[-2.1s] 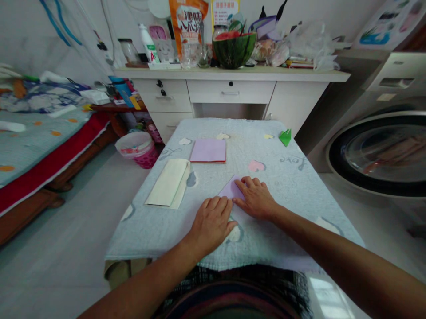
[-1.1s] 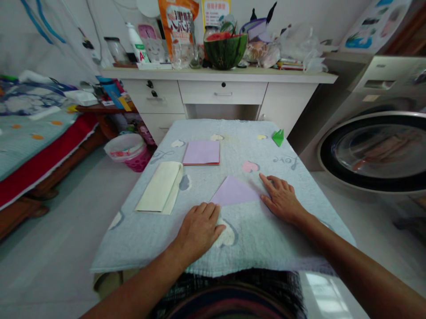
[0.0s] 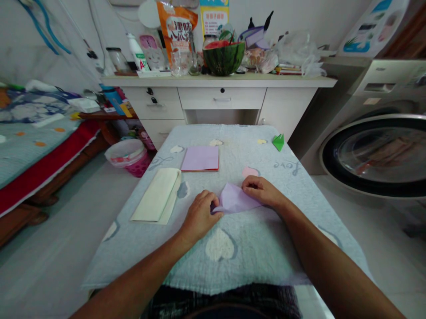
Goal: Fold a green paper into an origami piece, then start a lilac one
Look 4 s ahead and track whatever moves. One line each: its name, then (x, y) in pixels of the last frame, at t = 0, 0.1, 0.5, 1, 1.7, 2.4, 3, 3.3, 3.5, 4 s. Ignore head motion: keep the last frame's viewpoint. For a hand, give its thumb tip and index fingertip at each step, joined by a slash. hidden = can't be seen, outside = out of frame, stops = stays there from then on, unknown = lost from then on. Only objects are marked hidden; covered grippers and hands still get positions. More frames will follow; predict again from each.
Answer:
lilac origami paper sheet: (236, 199) (236, 199) (230, 172) (231, 192) (227, 193) (227, 192) (231, 191) (231, 192) (231, 191) (229, 181)
left hand: (218, 211)/(217, 209) (219, 210)/(217, 210) (217, 182)/(213, 183) (220, 182)/(213, 172) (217, 194)/(216, 182) (218, 194)/(216, 183) (219, 192)/(217, 183) (222, 196)/(217, 180) (220, 194)/(218, 181) (216, 187)/(213, 177)
right hand: (243, 189)/(245, 192) (244, 191)/(248, 194) (258, 175)/(250, 175) (246, 182)/(243, 173) (235, 195)/(228, 191) (232, 198)/(225, 188) (246, 186)/(246, 168) (245, 190)/(244, 177) (244, 191)/(244, 177) (246, 182)/(244, 169)

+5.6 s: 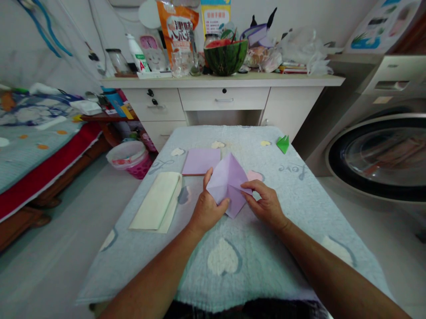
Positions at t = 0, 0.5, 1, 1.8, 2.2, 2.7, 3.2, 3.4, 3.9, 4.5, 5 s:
lilac origami paper sheet: (229, 184) (229, 185) (229, 182) (229, 180) (227, 184) (230, 197) (231, 197) (230, 197) (229, 197) stops
left hand: (227, 198)/(216, 171) (226, 193)/(223, 180) (216, 192)/(199, 169) (212, 190)/(215, 182) (212, 191)/(216, 188) (219, 197)/(223, 195) (227, 202)/(216, 170) (223, 200)/(216, 170) (221, 198)/(223, 175) (225, 200)/(210, 168) (220, 197)/(212, 170)
right hand: (244, 193)/(241, 188) (245, 191)/(243, 183) (244, 191)/(242, 185) (249, 190)/(244, 182) (250, 194)/(242, 187) (244, 200)/(239, 198) (244, 197)/(239, 195) (243, 198)/(238, 194) (240, 201)/(234, 199) (241, 202)/(232, 199) (238, 201)/(236, 197)

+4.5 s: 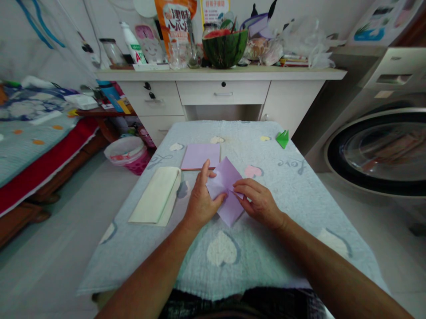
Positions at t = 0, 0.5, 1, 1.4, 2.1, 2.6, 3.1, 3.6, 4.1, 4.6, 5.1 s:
lilac origami paper sheet: (227, 191) (226, 189) (230, 190) (228, 184) (228, 180) (229, 181) (230, 185) (229, 188) (228, 186) (230, 190) (227, 193)
left hand: (224, 193)/(209, 161) (219, 190)/(211, 163) (223, 192)/(222, 187) (218, 186)/(217, 186) (224, 190)/(207, 164) (225, 190)/(214, 165) (219, 193)/(224, 181) (221, 194)/(224, 190) (218, 185)/(218, 182) (219, 191)/(217, 175) (224, 193)/(212, 169)
right hand: (240, 196)/(231, 193) (237, 194)/(235, 190) (239, 193)/(237, 192) (242, 193)/(244, 170) (244, 190)/(239, 183) (242, 190)/(238, 183) (244, 192)/(236, 188) (242, 193)/(235, 190) (243, 188)/(239, 184) (249, 182)/(250, 173) (233, 192)/(230, 186)

